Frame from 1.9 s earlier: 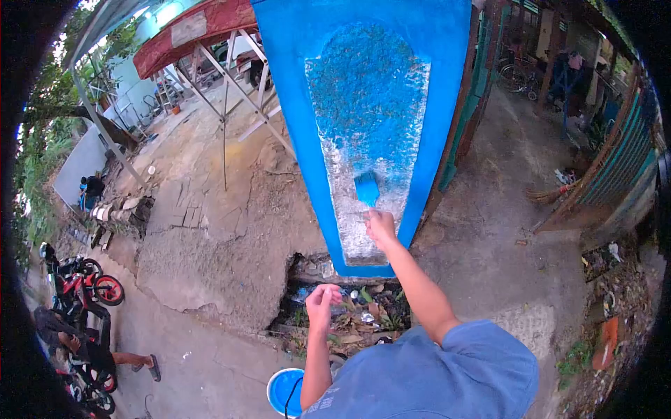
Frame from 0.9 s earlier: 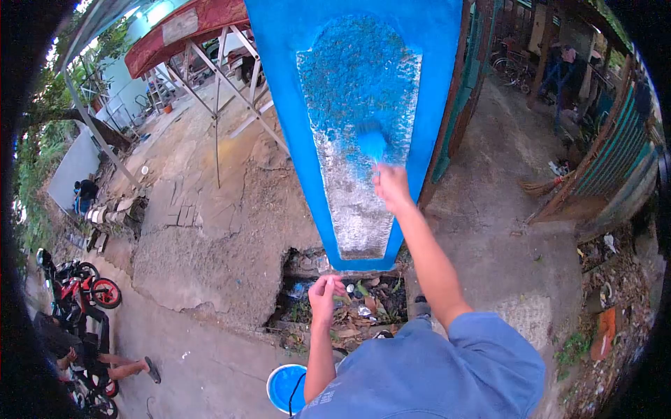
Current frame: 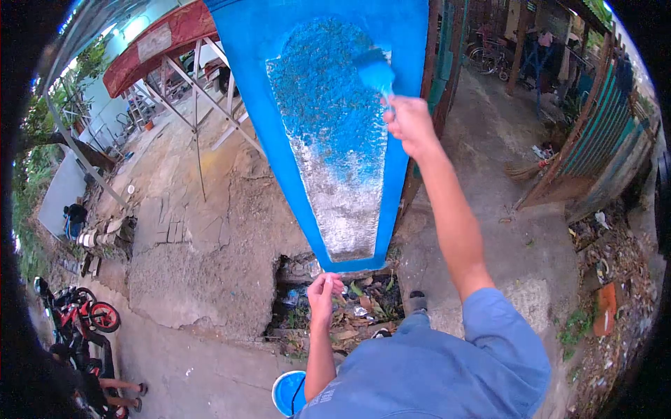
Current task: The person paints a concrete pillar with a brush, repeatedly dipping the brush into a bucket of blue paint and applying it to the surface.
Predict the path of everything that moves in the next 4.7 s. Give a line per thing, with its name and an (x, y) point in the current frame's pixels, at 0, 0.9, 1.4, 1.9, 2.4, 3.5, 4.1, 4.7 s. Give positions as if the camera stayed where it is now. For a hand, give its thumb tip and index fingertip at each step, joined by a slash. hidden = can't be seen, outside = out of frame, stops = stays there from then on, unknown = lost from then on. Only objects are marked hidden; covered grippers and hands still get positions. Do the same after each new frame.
blue paintbrush: (379, 79) (383, 101) (364, 102) (373, 90) (384, 113) (367, 187) (363, 136) (376, 219)
left hand: (328, 275)/(338, 278) (326, 278)/(335, 280) (329, 277)/(339, 279) (325, 279)/(335, 280) (322, 275)/(332, 277) (301, 291)/(309, 291) (292, 303)/(301, 302) (296, 307)/(302, 307)
right hand: (391, 98)/(383, 104) (390, 115)/(384, 121) (375, 119)/(368, 125) (388, 106)/(382, 111) (394, 134)/(386, 138) (372, 202)/(368, 207) (377, 148)/(369, 152) (378, 231)/(376, 239)

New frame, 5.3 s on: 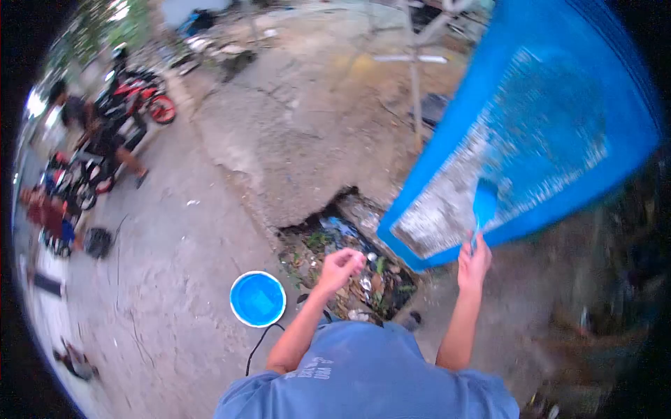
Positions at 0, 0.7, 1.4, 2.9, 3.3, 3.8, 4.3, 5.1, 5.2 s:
blue paintbrush: (484, 208) (282, 266) (267, 287) (415, 250) (474, 235) (524, 214) (478, 232) (479, 228) (484, 223)
left hand: (358, 255)/(363, 260) (253, 283)/(257, 283) (252, 306)/(255, 306) (319, 239)/(326, 243) (400, 260)/(401, 267) (379, 237)/(382, 247) (366, 251)/(369, 259) (376, 259)/(378, 264) (377, 258)/(379, 260)
right hand: (481, 234)/(471, 233) (292, 269)/(299, 275) (270, 288)/(275, 288) (412, 269)/(405, 274) (466, 247)/(461, 249) (514, 228)/(507, 230) (469, 248)/(463, 249) (478, 238)/(474, 238) (490, 234)/(485, 232)

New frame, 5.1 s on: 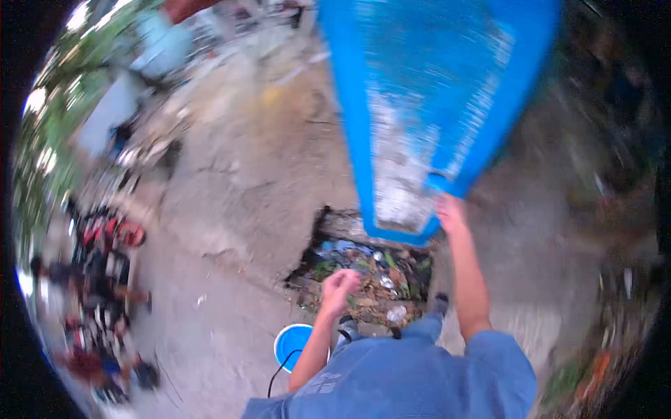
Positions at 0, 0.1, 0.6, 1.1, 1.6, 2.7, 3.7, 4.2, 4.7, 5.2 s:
blue paintbrush: (438, 184) (436, 180) (456, 151) (380, 253) (357, 259) (447, 190) (446, 187) (445, 191) (476, 134) (491, 127)
left hand: (351, 273)/(357, 275) (350, 273)/(355, 273) (340, 280)/(347, 282) (290, 304)/(303, 307) (316, 282)/(326, 284) (388, 268)/(393, 273) (379, 259)/(383, 264) (375, 261)/(381, 266) (378, 265)/(384, 270) (376, 266)/(383, 272)
right hand: (442, 194)/(439, 196) (448, 186)/(443, 187) (459, 171)/(450, 172) (386, 266)/(385, 269) (371, 266)/(374, 273) (444, 204)/(443, 208) (443, 206)/(439, 213) (444, 203)/(435, 212) (480, 154)/(470, 167) (491, 161)/(492, 169)

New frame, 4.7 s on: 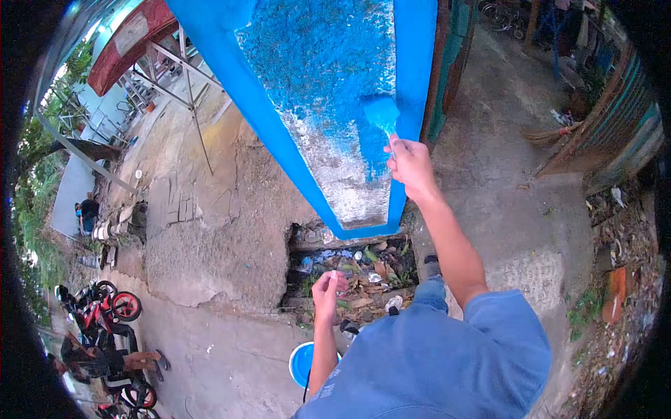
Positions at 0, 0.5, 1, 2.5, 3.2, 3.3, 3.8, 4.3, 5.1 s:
blue paintbrush: (384, 117) (400, 104) (398, 143) (405, 20) (392, 21) (402, 26) (415, 36) (415, 65) (406, 53)
left hand: (334, 273)/(342, 275) (332, 274)/(343, 277) (337, 276)/(346, 278) (357, 254)/(366, 258) (347, 252)/(355, 255) (347, 252)/(355, 254) (348, 253)/(356, 255) (354, 248)/(362, 250) (365, 242)/(373, 245)
right hand: (393, 136)/(388, 152) (409, 138)/(415, 145) (411, 160)/(418, 163) (428, 54)/(442, 56) (418, 58)/(429, 54) (427, 67)/(439, 64) (439, 76)/(448, 70) (433, 105)/(442, 101) (423, 94)/(432, 91)

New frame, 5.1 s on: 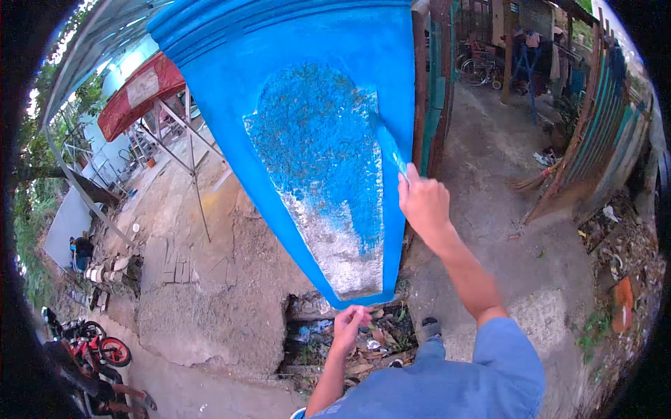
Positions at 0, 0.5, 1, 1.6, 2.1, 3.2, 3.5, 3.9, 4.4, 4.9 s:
blue paintbrush: (388, 142) (371, 125) (361, 267) (378, 249) (376, 182) (385, 162) (381, 198) (380, 211) (378, 163) (382, 272)
left hand: (360, 308)/(368, 311) (349, 315)/(355, 315) (305, 346)/(315, 350) (395, 311)/(399, 313) (354, 339)/(360, 341) (353, 344)/(361, 344) (356, 341)/(365, 343) (351, 345)/(360, 346) (352, 345)/(361, 346) (342, 354)/(351, 355)
right hand: (403, 178)/(411, 174) (391, 159)/(391, 150) (376, 278)/(373, 280) (399, 264)/(398, 271) (387, 206)/(377, 207) (392, 187)/(385, 192) (387, 218)/(382, 225) (386, 221)/(384, 230) (390, 186)/(385, 201) (386, 285)/(385, 291)

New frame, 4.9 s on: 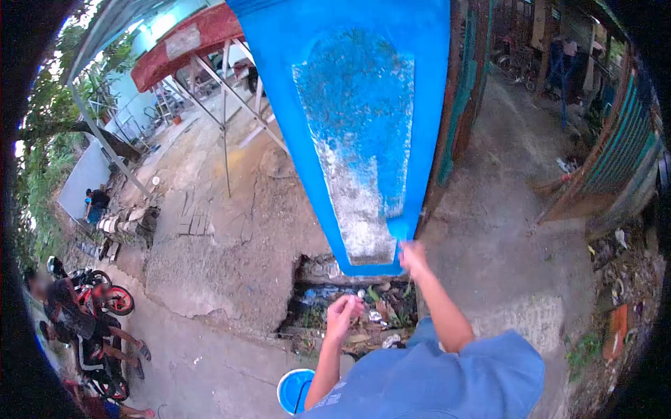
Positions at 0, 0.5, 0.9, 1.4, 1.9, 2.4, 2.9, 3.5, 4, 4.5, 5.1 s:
blue paintbrush: (399, 229) (374, 322) (381, 328) (338, 367) (307, 375) (293, 376) (292, 377) (291, 386) (286, 355) (361, 274) (356, 176)
left hand: (352, 298)/(360, 302) (343, 309)/(351, 312) (349, 364)/(355, 367) (308, 385)/(315, 386) (302, 392)/(307, 392) (303, 403)/(307, 402) (299, 401)/(303, 401) (290, 405)/(293, 405) (284, 387)/(290, 388) (312, 340)/(318, 343) (259, 317)/(270, 322)
right hand: (401, 242)/(400, 248) (380, 335)/(377, 339) (391, 343)/(388, 347) (351, 375)/(355, 378) (314, 375)/(317, 374) (296, 376)/(297, 375) (295, 375)/(297, 373) (298, 385)/(300, 384) (306, 359)/(307, 360) (372, 291)/(368, 295) (360, 179)/(359, 184)

